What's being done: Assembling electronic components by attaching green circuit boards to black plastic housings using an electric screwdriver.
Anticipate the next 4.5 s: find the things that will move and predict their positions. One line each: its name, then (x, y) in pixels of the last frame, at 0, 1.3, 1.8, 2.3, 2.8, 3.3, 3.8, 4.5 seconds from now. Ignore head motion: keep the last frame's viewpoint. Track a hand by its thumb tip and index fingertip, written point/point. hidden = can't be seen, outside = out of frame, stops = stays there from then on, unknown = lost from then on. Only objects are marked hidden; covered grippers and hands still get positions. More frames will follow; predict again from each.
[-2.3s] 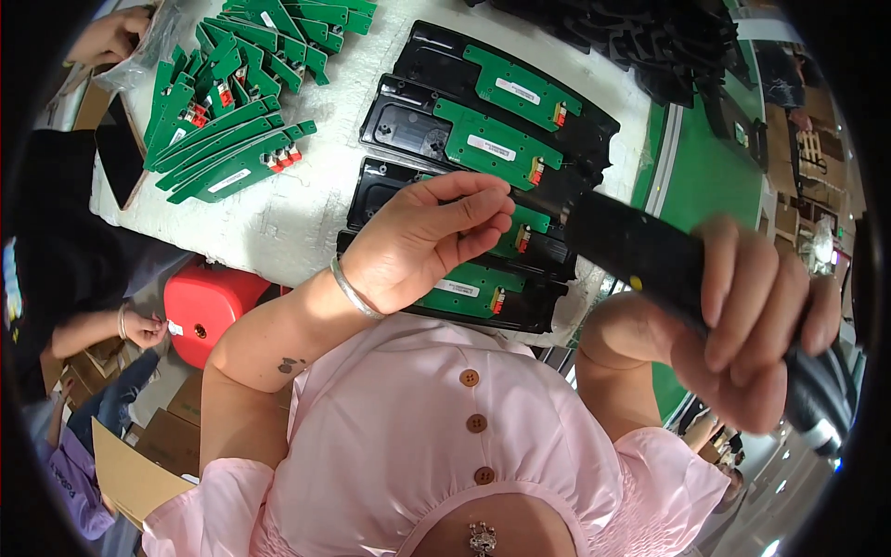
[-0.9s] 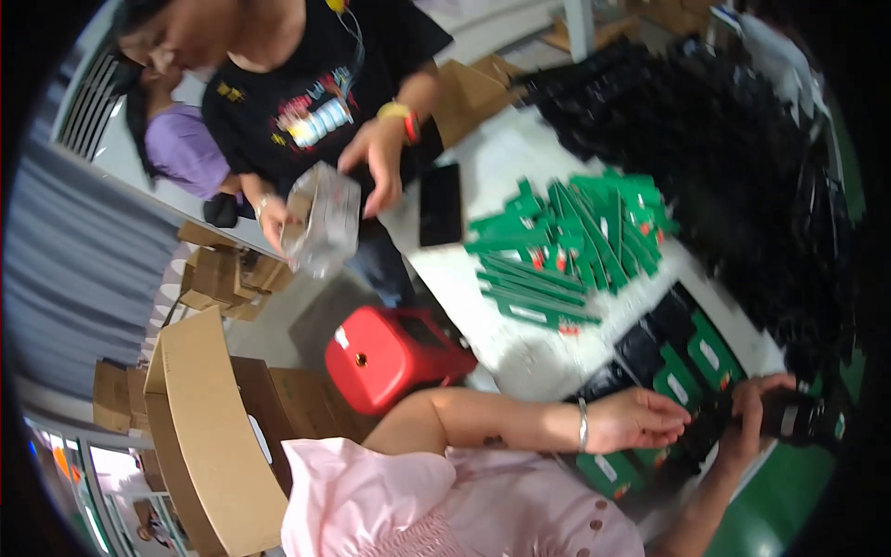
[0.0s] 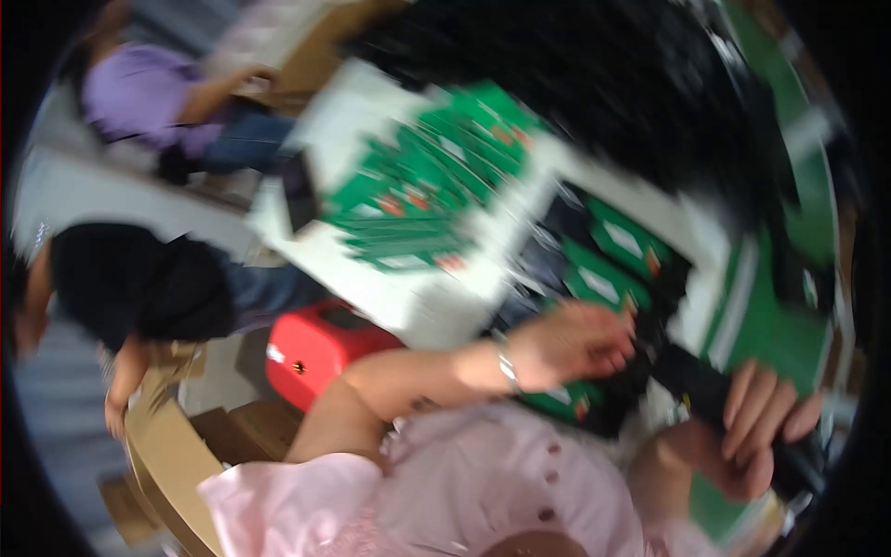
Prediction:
black electric screwdriver: (731, 407) (738, 311) (711, 396) (716, 347) (724, 324) (726, 318) (707, 297) (757, 454)
handful of small black screws: hidden hidden (592, 349) (587, 381) (579, 354) (576, 343) hidden hidden
left hand: (624, 323)/(628, 335) (604, 315)/(617, 315) (608, 317)/(622, 324) (607, 350)/(627, 367) (601, 357)/(608, 365) (600, 353)/(612, 349) (586, 329)/(596, 321) (583, 309)/(608, 337)
right hand: (762, 465)/(797, 429) (728, 287)/(747, 254) (745, 459)/(783, 427) (725, 342)/(747, 307) (705, 307)/(716, 275) (709, 307)/(717, 275) (667, 293)/(680, 283) (704, 452)/(751, 414)

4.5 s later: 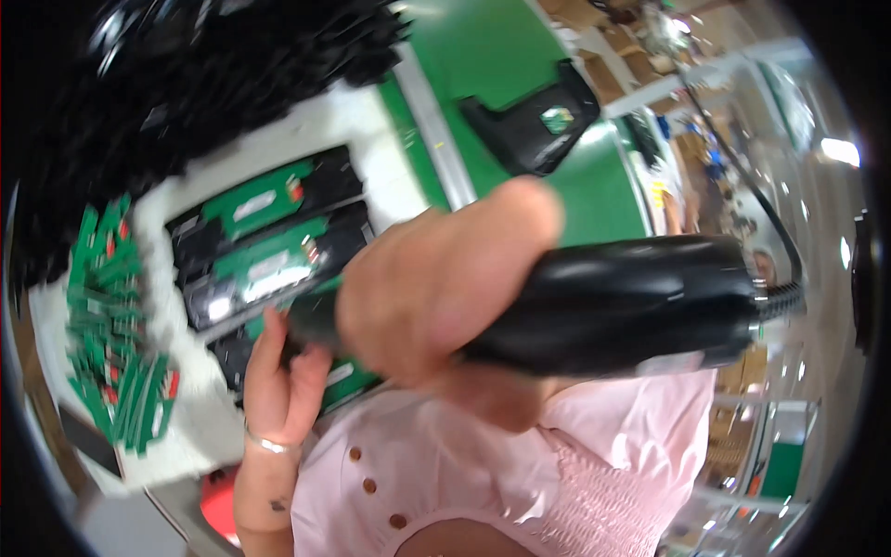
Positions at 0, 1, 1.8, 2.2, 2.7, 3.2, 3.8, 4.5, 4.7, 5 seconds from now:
black electric screwdriver: (536, 309) (364, 121) (469, 337) (483, 350) (484, 359) (484, 375) (453, 236) (462, 302) (450, 335) (424, 347)
handful of small black screws: hidden (305, 342) (343, 350) (355, 365) (349, 359) (353, 359) (321, 336) (324, 334) (335, 342) (348, 358)
left hand: (260, 312)/(303, 305) (320, 324)/(336, 307) (328, 316)/(347, 303) (339, 325)/(364, 326) (332, 314)/(361, 316) (336, 316)/(364, 313) (312, 300)/(334, 304) (319, 289)/(337, 283) (320, 302)/(340, 298) (331, 320)/(365, 313)
right hand: (428, 393)/(440, 286) (311, 135)/(326, 108) (541, 410)/(581, 356) (554, 420)/(588, 373) (551, 437)/(589, 394) (534, 467)/(574, 424) (427, 231)/(426, 183) (493, 302)/(496, 247) (548, 390)/(552, 346) (477, 376)/(477, 329)

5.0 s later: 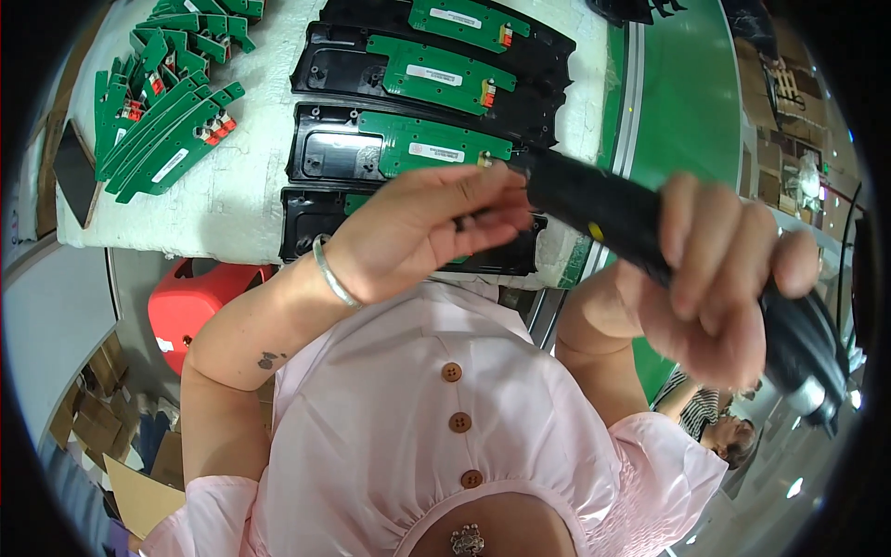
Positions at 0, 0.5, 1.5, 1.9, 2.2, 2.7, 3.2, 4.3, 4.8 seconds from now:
black electric screwdriver: (689, 251) (649, 107) (664, 147) (664, 238) (634, 126) (565, 33) (596, 65) outside outside
handful of small black screws: (465, 220) (447, 253) (422, 209) (423, 218) (438, 233) (395, 218) hidden (378, 246) (383, 239)
left hand: (482, 168)/(515, 187) (473, 203)/(489, 231) (447, 163)/(466, 160) (434, 161)/(458, 166) (435, 165)/(487, 186) (441, 209)/(465, 214) (407, 173)/(431, 157) (390, 198)/(420, 209) (360, 172)/(384, 162)
right hand: (712, 315)/(795, 265) (616, 91)/(615, 32) (682, 159)/(724, 92) (733, 390)/(807, 308) (642, 136)/(662, 23) (511, 32)/outside (579, 84)/outside (356, 17)/outside (340, 10)/outside

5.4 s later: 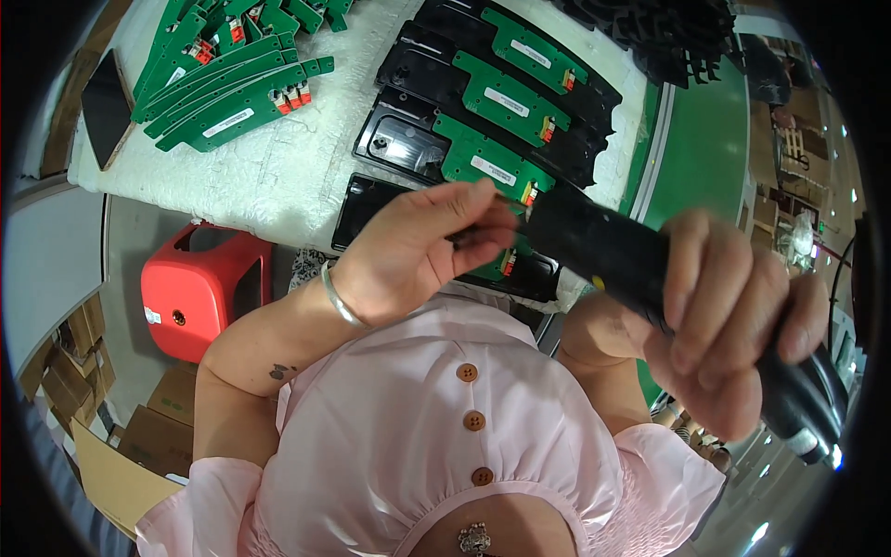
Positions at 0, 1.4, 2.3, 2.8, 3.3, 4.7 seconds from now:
black electric screwdriver: (682, 290) (681, 315) (635, 200) (623, 186) (675, 332) (683, 322)
left hand: (472, 186)/(510, 197) (472, 197)/(489, 205) (479, 240)/(489, 257) (471, 234)/(490, 236) (469, 204)/(481, 221) (488, 227)/(504, 228)
right hand: (717, 375)/(793, 333) (720, 440)/(779, 391) (558, 173)/(599, 117) (537, 164)/(565, 116) (723, 466)/(770, 411) (727, 415)/(775, 385)

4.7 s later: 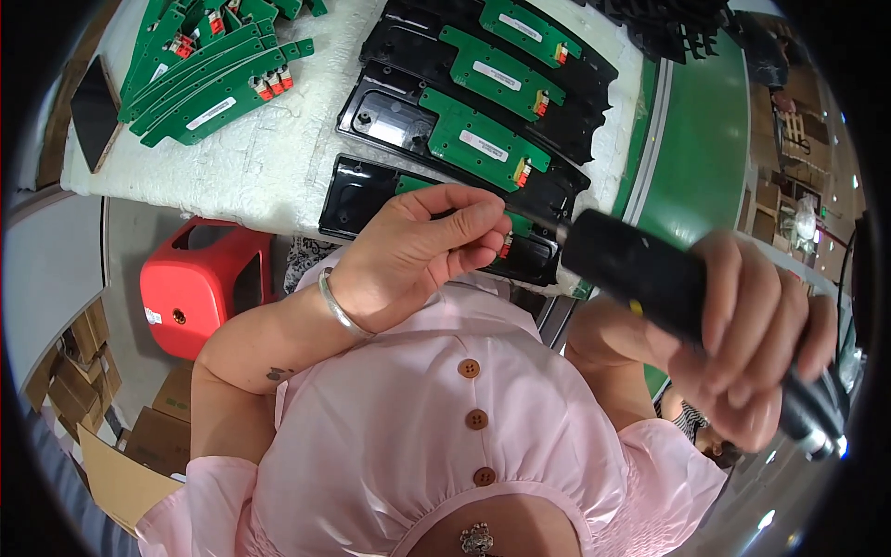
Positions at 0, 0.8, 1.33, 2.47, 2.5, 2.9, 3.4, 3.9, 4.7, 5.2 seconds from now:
black electric screwdriver: (696, 299) (696, 313) (687, 171) (692, 331) (692, 333) (688, 285) (690, 200) (686, 180) (704, 286) (706, 290)
handful of small black screws: hidden (483, 248) hidden (482, 254) (482, 256) (500, 280) (462, 261) (460, 235) hidden hidden
left hand: (480, 204)/(498, 204) (495, 188)/(514, 214) (526, 251)/(545, 261) (502, 200)/(516, 222) (501, 200)/(516, 222) (524, 237)/(544, 260) (484, 231)/(514, 245) (499, 230)/(506, 247) (508, 177)/(530, 193) (512, 177)/(526, 194)
right hand: (746, 403)/(797, 369) (736, 421)/(785, 382) (662, 142)/(685, 112) (726, 446)/(771, 408) (724, 445)/(768, 412) (706, 361)/(761, 322) (681, 183)/(708, 141) (671, 158)/(697, 117) (756, 374)/(798, 340) (758, 382)/(798, 346)

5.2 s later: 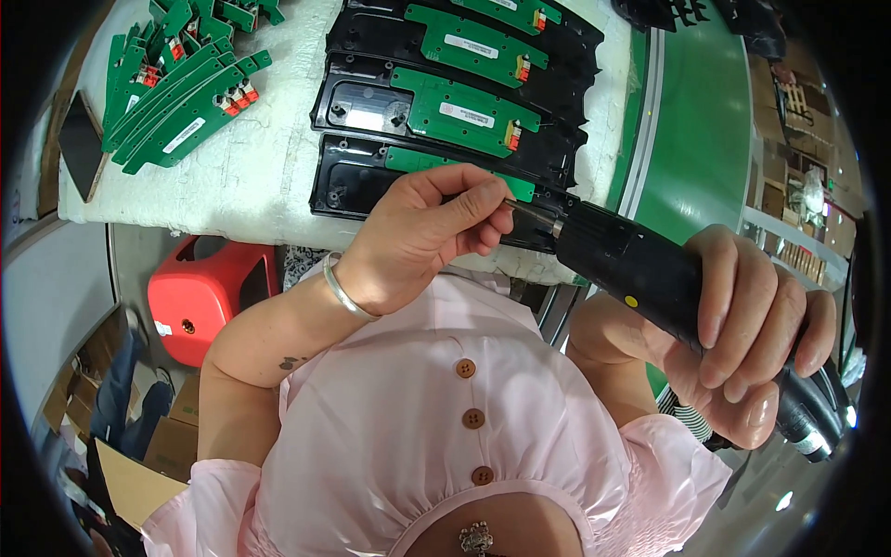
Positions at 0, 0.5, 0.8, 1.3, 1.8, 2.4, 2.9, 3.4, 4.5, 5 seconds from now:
black electric screwdriver: (696, 299) (690, 204) (677, 148) (665, 198) (714, 357) (700, 257) (663, 251) (669, 277) (655, 213) (652, 213)
handful of small black screws: hidden (471, 258) (452, 242) hidden hidden (477, 276) hidden hidden (470, 279) (450, 263)
left hand: (489, 180)/(506, 195) (496, 217)/(524, 227) (481, 205)/(501, 212) (513, 230)/(526, 227) (509, 191)/(525, 194) (493, 240)/(527, 250) (474, 235)/(488, 240) (475, 220)/(487, 219) (490, 239)/(507, 258) (470, 225)/(482, 229)
right hand: (749, 405)/(798, 366) (687, 191)/(727, 141) (651, 122)/(682, 82) (637, 170)/(662, 149) (732, 407)/(763, 364) (697, 268)/(738, 199) (630, 233)/(658, 182) (640, 268)/(688, 232) (639, 201)/(658, 143) (617, 216)/(670, 161)

